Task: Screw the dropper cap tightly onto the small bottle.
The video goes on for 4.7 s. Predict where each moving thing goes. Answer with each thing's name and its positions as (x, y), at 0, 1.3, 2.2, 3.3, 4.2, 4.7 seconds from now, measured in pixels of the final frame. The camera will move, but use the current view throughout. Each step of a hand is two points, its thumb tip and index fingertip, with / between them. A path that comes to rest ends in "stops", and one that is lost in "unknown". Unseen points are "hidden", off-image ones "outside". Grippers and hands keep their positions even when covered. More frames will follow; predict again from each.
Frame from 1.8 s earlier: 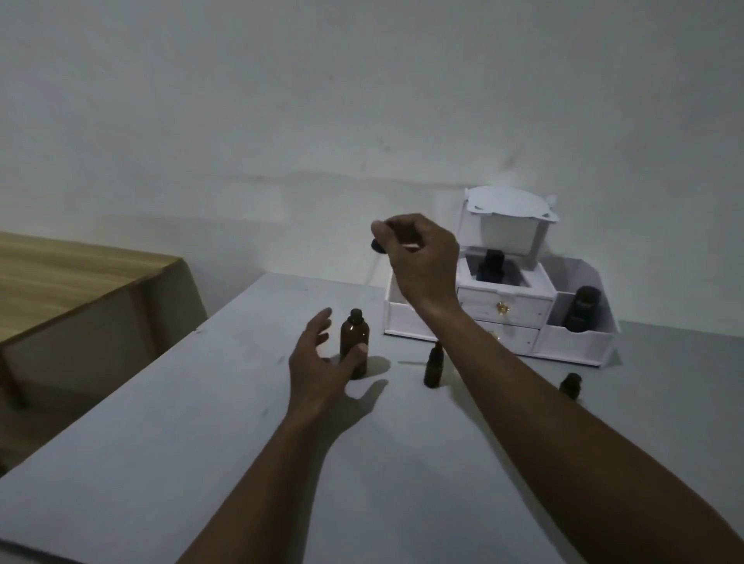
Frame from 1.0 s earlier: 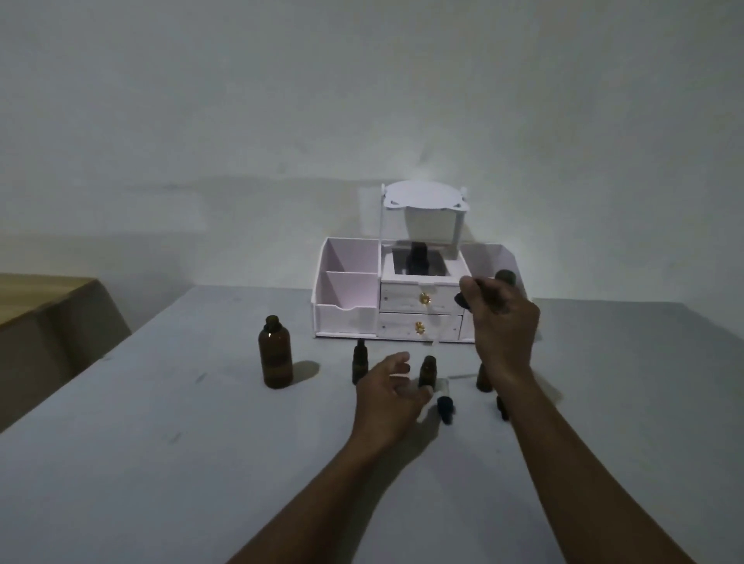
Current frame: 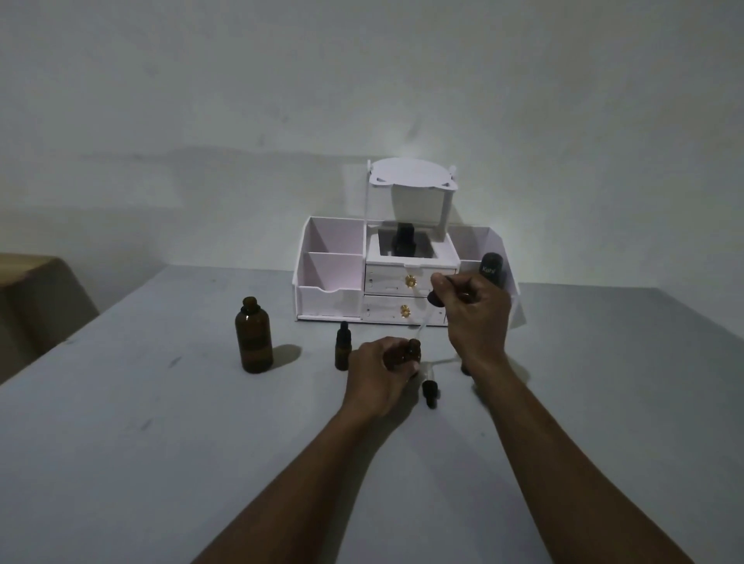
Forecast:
large black-capped glass dropper: (436, 298) (361, 264) (248, 261) (246, 303) (308, 195) (443, 275)
left hand: (419, 360)/(411, 341) (265, 312)/(254, 287) (254, 344)/(243, 317) (254, 342)/(242, 318) (253, 338)/(224, 305) (416, 364)/(397, 329)
right hand: (437, 274)/(440, 280) (366, 250)/(369, 242) (244, 243)/(248, 241) (241, 282)/(244, 286) (310, 172)/(312, 171) (448, 255)/(452, 247)

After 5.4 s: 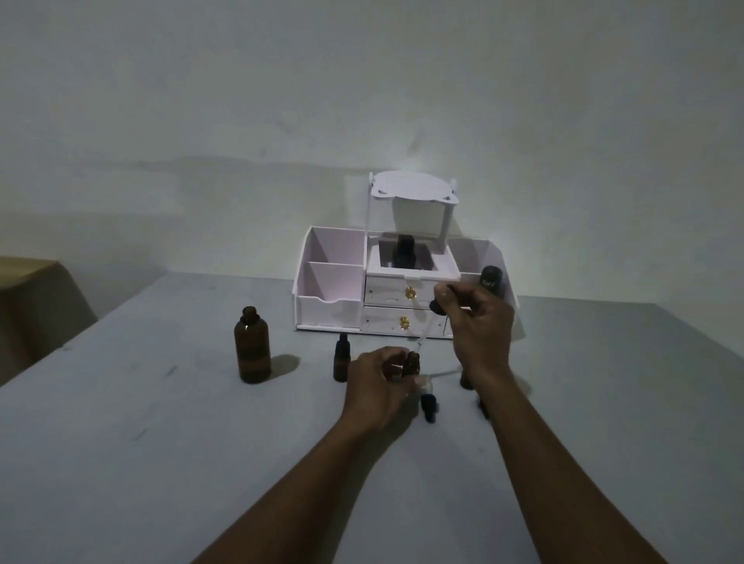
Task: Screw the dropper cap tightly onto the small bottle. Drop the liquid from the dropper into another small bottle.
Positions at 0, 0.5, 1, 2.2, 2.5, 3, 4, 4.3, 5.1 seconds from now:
large black-capped glass dropper: (438, 306) (434, 310) (432, 309) (281, 259) (267, 264) (248, 312) stops
small black dropper cap: (429, 405) (429, 405) (429, 405) hidden hidden hidden (429, 412) (444, 334) (414, 350)
left hand: (421, 375)/(412, 353) (417, 372)/(410, 352) (417, 373)/(410, 354) (256, 353)/(229, 318) (253, 357)/(241, 326) (249, 352)/(239, 325) (403, 376)/(398, 348) (404, 377)/(394, 341) (417, 377)/(418, 357)
right hand: (441, 285)/(442, 283) (433, 288)/(438, 292) (431, 288)/(435, 290) (281, 242)/(288, 237) (265, 247)/(272, 242) (235, 298)/(241, 289) (427, 413)/(401, 404) (438, 345)/(433, 324) (404, 351)/(411, 337)

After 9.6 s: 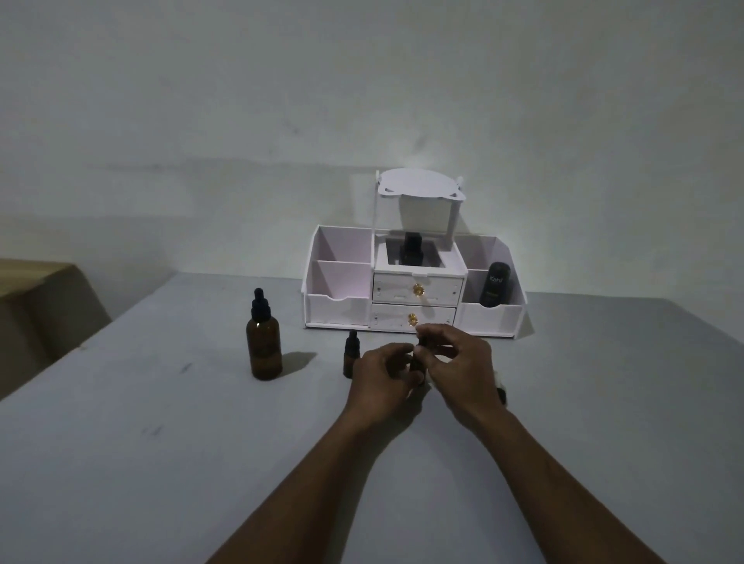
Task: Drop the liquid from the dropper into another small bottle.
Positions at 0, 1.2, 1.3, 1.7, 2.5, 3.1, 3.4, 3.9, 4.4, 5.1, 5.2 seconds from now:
large black-capped glass dropper: (260, 308) (261, 309) (260, 310) (261, 309) (278, 212) (483, 266) (524, 290) (519, 303) (512, 308) (512, 309) (521, 304)
left hand: (431, 374)/(422, 343) (275, 350)/(261, 328) (274, 348)/(259, 327) (275, 347)/(257, 328) (263, 335)/(229, 303) (445, 378)/(442, 360) (483, 375)/(460, 343) (499, 371)/(469, 341) (488, 371)/(480, 349) (487, 372)/(481, 350) (494, 374)/(480, 348)
right hand: (415, 348)/(419, 325) (254, 293)/(259, 286) (253, 294)/(257, 289) (254, 291)/(256, 292) (278, 192)/(279, 192) (489, 248)/(489, 239) (528, 273)/(527, 266) (523, 282)/(523, 279) (515, 289)/(519, 287) (516, 289)/(520, 287) (525, 288)/(529, 282)

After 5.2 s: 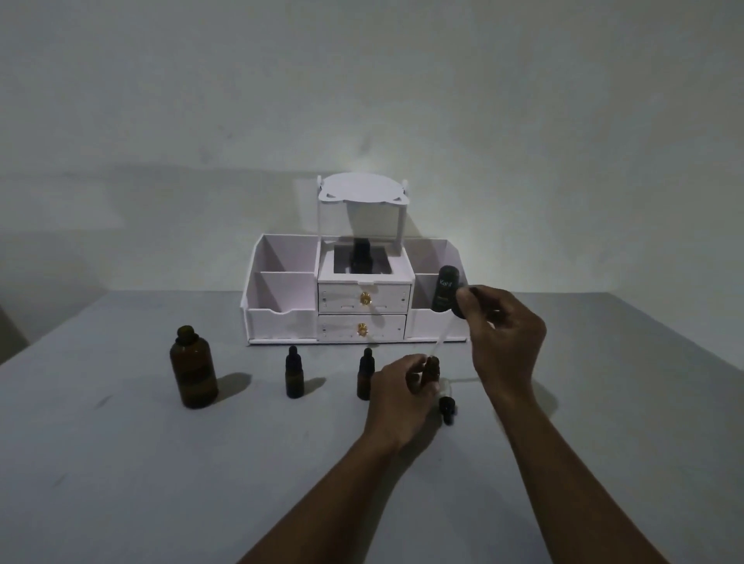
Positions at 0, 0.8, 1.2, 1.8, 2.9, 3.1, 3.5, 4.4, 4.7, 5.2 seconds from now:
large black-capped glass dropper: (462, 309) (284, 285) (211, 269) (180, 280) (182, 331) (180, 330) (195, 210) (472, 298) (462, 304) (457, 312)
left hand: (440, 382)/(428, 355) (171, 363)/(146, 333) (205, 373)/(189, 347) (200, 368)/(188, 344) (200, 367)/(186, 345) (200, 369)/(185, 345) (182, 354)/(141, 321) (442, 377)/(412, 344) (446, 380)/(424, 352) (439, 381)/(431, 357)
right hand: (464, 292)/(468, 286) (289, 271)/(295, 254) (217, 252)/(219, 241) (173, 261)/(179, 256) (174, 311)/(176, 315) (170, 312)/(175, 308) (191, 187)/(199, 187) (473, 279)/(475, 277) (463, 285)/(465, 282) (459, 293)/(461, 298)

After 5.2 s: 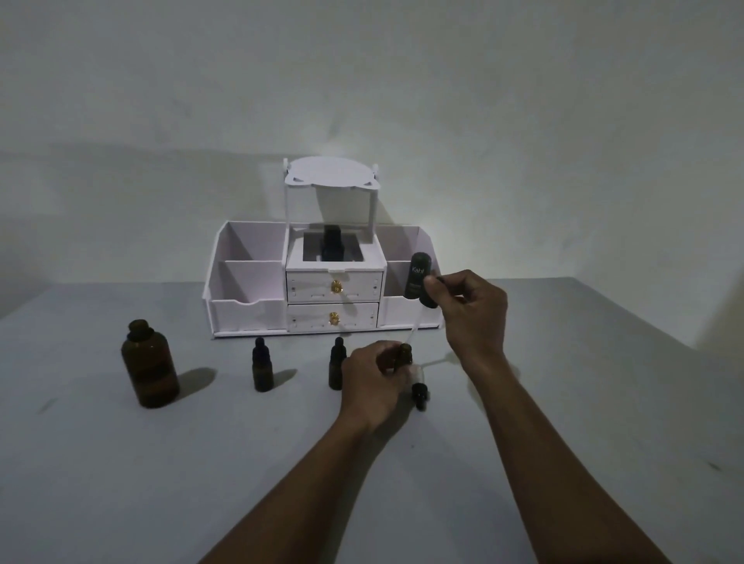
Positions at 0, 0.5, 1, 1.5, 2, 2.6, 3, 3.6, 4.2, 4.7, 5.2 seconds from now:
large black-capped glass dropper: (429, 298) (430, 299) (427, 297) (419, 272) (195, 256) (142, 263) (118, 307) (129, 325) (132, 325) (116, 274) (272, 180)
left hand: (412, 367)/(404, 344) (410, 365)/(402, 342) (413, 364)/(400, 339) (361, 389)/(353, 358) (97, 359)/(74, 333) (151, 378)/(138, 346) (153, 371)/(140, 348) (150, 373)/(139, 345) (152, 372)/(140, 347) (152, 381)/(137, 348) (154, 366)/(133, 339)
right hand: (431, 278)/(432, 283) (431, 279)/(432, 283) (426, 277)/(430, 278) (423, 254)/(429, 244) (203, 238)/(201, 226) (140, 244)/(143, 236) (106, 290)/(116, 279) (119, 304)/(121, 302) (124, 303)/(125, 306) (100, 253)/(115, 246) (272, 156)/(275, 150)

